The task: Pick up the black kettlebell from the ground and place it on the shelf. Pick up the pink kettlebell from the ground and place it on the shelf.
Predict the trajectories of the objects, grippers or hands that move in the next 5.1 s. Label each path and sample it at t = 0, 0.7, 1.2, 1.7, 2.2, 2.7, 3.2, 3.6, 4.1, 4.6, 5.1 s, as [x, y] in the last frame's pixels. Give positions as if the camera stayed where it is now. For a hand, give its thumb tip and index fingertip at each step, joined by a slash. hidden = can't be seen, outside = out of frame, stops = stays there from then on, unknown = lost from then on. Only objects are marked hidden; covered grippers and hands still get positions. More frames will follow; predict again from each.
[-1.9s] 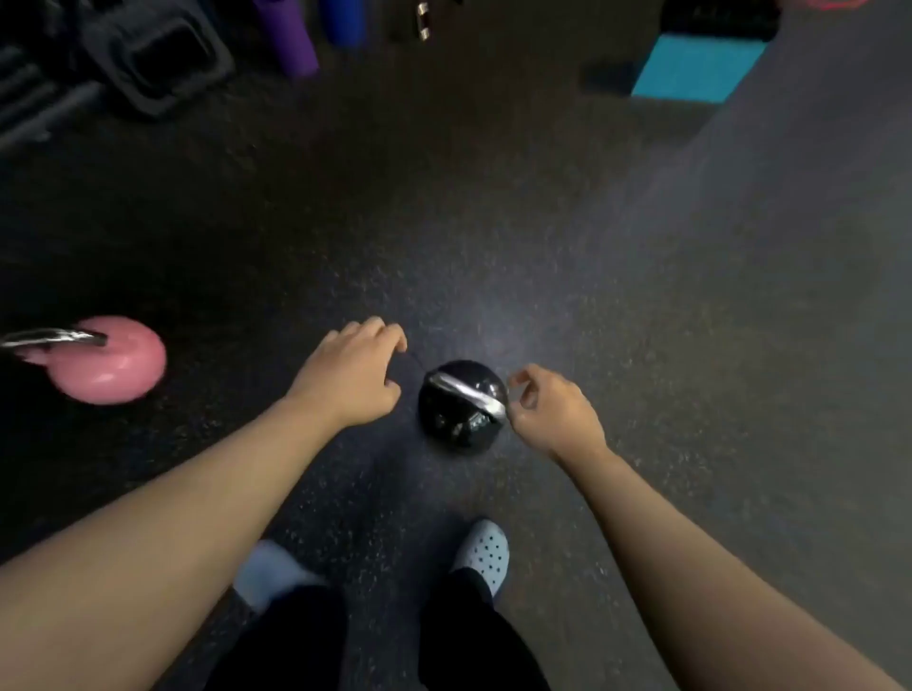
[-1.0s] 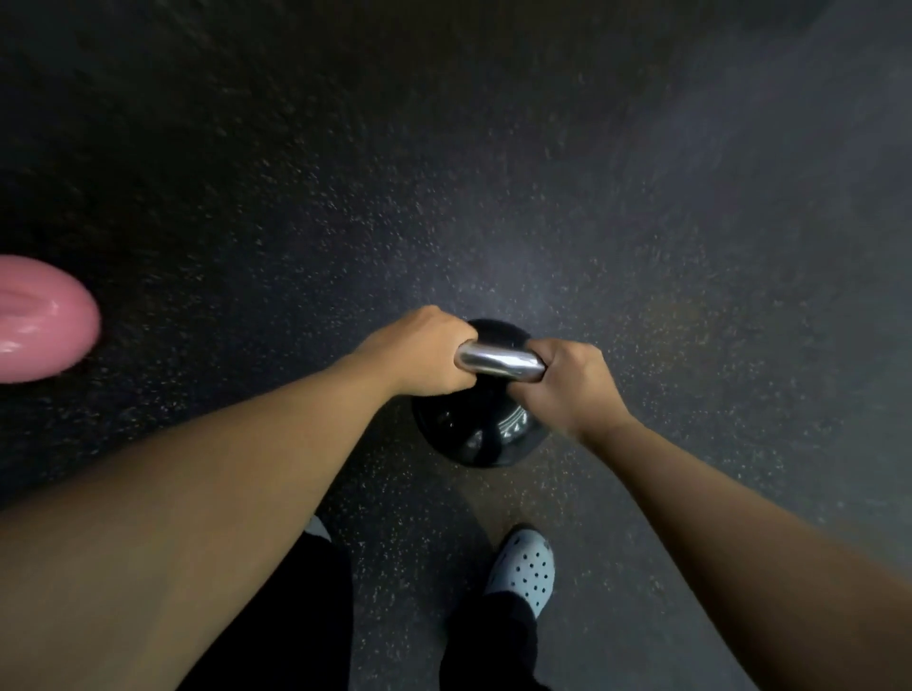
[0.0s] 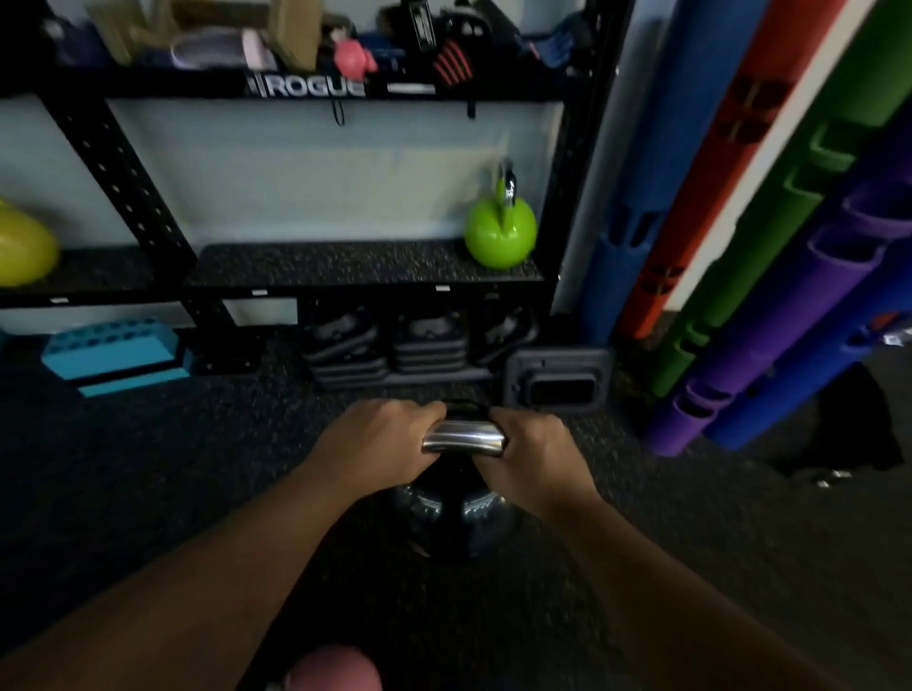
black kettlebell: [456, 494] [413, 268] [406, 223] stops
pink kettlebell: [331, 671] [331, 671] [331, 671] [331, 671] [331, 671] [331, 671] [331, 671] [331, 671] outside [270, 670] [168, 451]
left hand: [434, 429]/[424, 425] [395, 226]/[397, 211] [386, 188]/[390, 175] [389, 179]/[391, 171] [372, 188]/[365, 168] [242, 261]/[234, 248] outside/[63, 685] outside outside [193, 682]/[191, 688] [105, 401]/[103, 400]
right hand: [481, 436]/[486, 429] [427, 231]/[421, 208] [420, 191]/[419, 180] [418, 183]/[420, 179] [392, 172]/[387, 160] [270, 242]/[262, 238] [106, 596]/[85, 597] outside [300, 689]/outside [209, 641]/[193, 630] [131, 391]/[130, 384]

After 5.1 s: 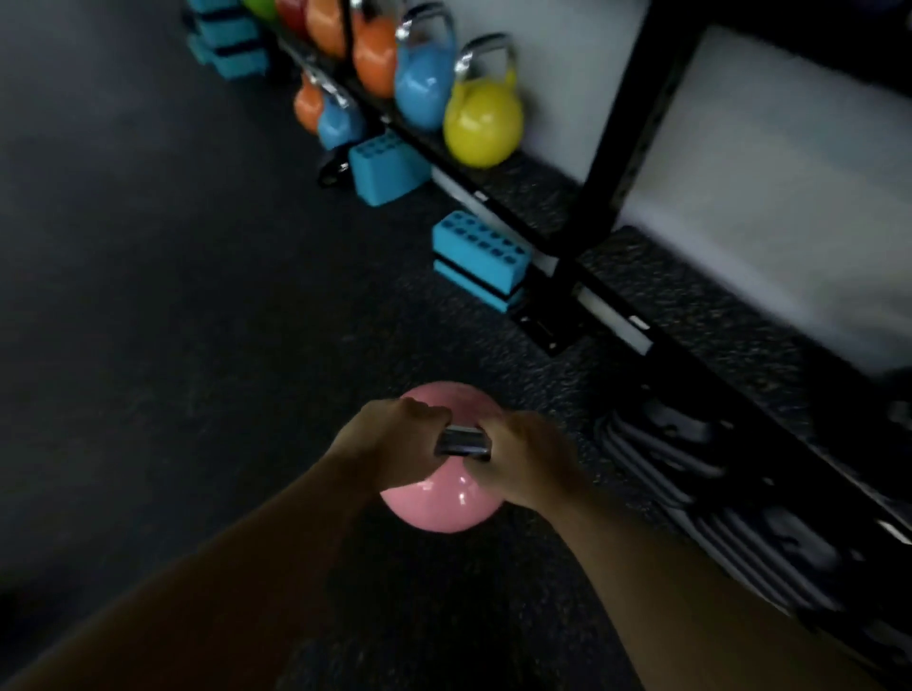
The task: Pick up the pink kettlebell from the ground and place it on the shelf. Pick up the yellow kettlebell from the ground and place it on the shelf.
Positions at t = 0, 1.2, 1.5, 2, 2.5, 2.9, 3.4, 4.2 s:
pink kettlebell: [445, 467] [747, 310] [753, 309] [755, 307] [746, 300] stops
left hand: [444, 446]/[443, 437] [775, 246]/[801, 228] [792, 231]/[809, 222] [802, 237]/[819, 221] [640, 209]/[654, 183] [364, 268]/[371, 253] outside outside
right hand: [470, 456]/[475, 445] [811, 267]/[828, 247] [829, 257]/[844, 243] [832, 258]/[847, 242] [706, 210]/[708, 184] [428, 239]/[429, 236] outside outside

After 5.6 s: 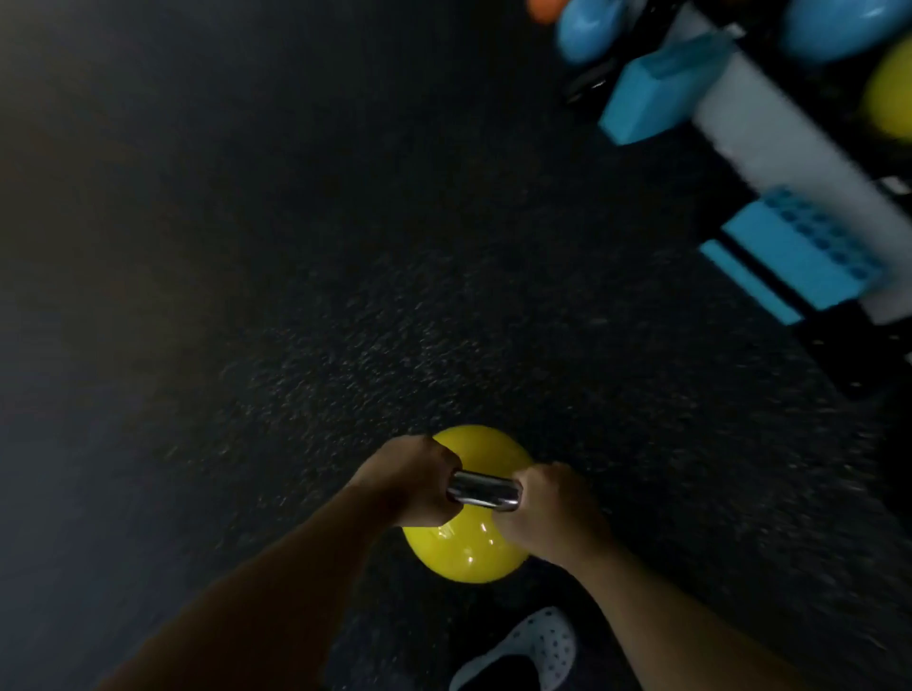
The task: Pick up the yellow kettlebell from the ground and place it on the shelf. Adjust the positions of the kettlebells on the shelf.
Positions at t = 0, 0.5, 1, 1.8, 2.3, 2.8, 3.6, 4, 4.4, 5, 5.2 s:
yellow kettlebell: [469, 510] [851, 346] outside outside outside outside stops
left hand: [457, 498]/[449, 491] outside outside outside outside outside outside outside outside outside outside
right hand: [499, 510]/[516, 512] outside outside outside outside outside outside outside outside outside outside

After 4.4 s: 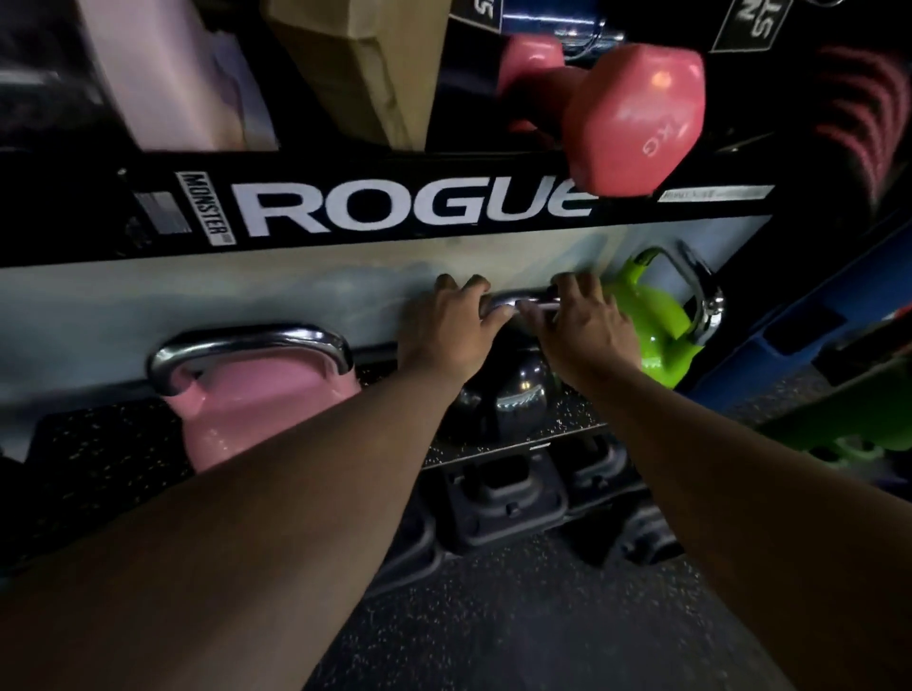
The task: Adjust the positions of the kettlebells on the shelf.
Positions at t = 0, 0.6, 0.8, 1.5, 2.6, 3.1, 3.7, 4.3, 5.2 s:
black kettlebell: [506, 382] [493, 382] [489, 386] [471, 393] [481, 395] [482, 395] [482, 369] stops
pink kettlebell: [264, 406] [264, 406] [264, 406] [264, 406] [264, 406] [264, 406] [264, 406] [288, 424] [267, 428]
left hand: [513, 302]/[483, 289] [520, 292]/[455, 276] [519, 291]/[443, 289] [493, 268]/[466, 267] [509, 271]/[490, 250] [499, 280]/[484, 262] [453, 334]/[451, 326] [215, 336]/[143, 334] [191, 321]/[198, 299]
right hand: [524, 302]/[556, 288] [534, 302]/[546, 291] [542, 312]/[553, 310] [540, 322]/[518, 304] [542, 311]/[522, 292] [542, 317]/[519, 304] [528, 315]/[521, 295] [248, 343]/[278, 316] [245, 324]/[224, 310]

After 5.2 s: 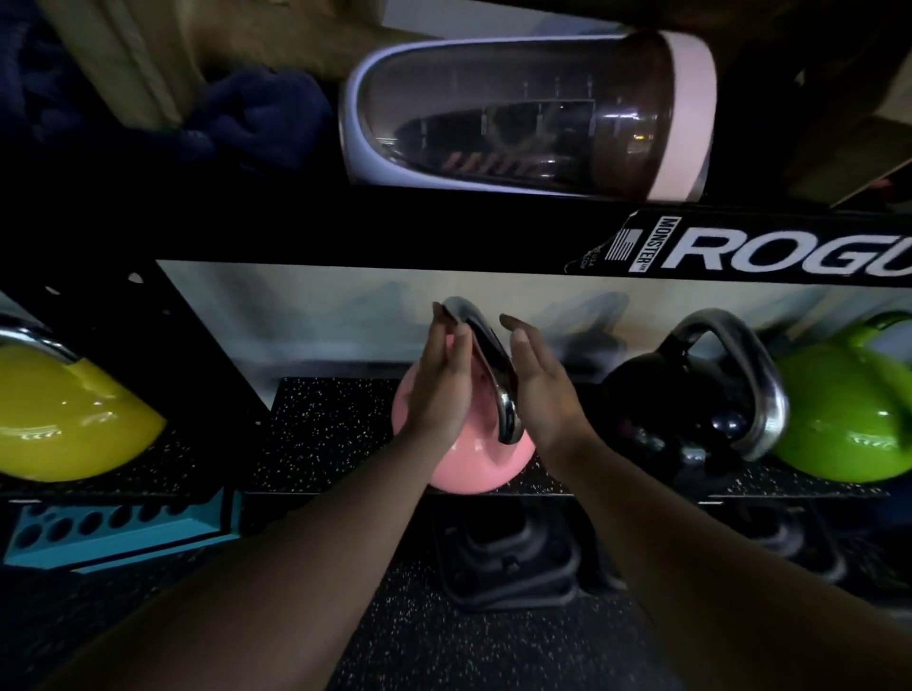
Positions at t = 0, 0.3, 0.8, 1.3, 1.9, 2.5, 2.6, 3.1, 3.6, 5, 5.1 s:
pink kettlebell: [466, 425] [459, 423] [453, 419] [451, 418] [450, 419] [454, 402] stops
yellow kettlebell: [68, 413] [68, 413] [68, 413] [68, 413] [68, 413] [68, 413] [68, 413] [68, 413] [54, 409] [1, 415] outside
left hand: [464, 324]/[458, 305] [452, 313]/[445, 290] [441, 303]/[443, 283] [442, 302]/[447, 283] [427, 343]/[425, 346] [63, 437]/[72, 429] outside outside outside outside unknown
right hand: [515, 332]/[491, 318] [497, 345]/[486, 323] [477, 347]/[476, 320] [477, 346]/[481, 320] [465, 349]/[472, 329] [216, 394]/[223, 386] [131, 406]/[140, 401] outside outside/[14, 312] outside outside

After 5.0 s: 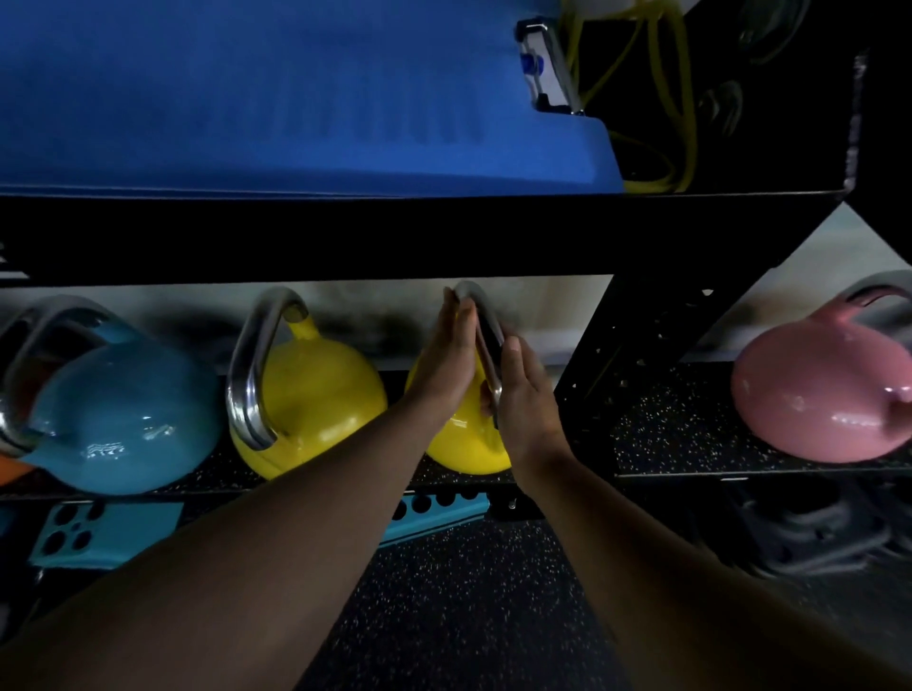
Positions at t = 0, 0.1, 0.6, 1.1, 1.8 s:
right hand: [511, 342]/[492, 323] [510, 346]/[496, 322] [502, 346]/[498, 319] [502, 345]/[498, 316] [523, 345]/[518, 327]

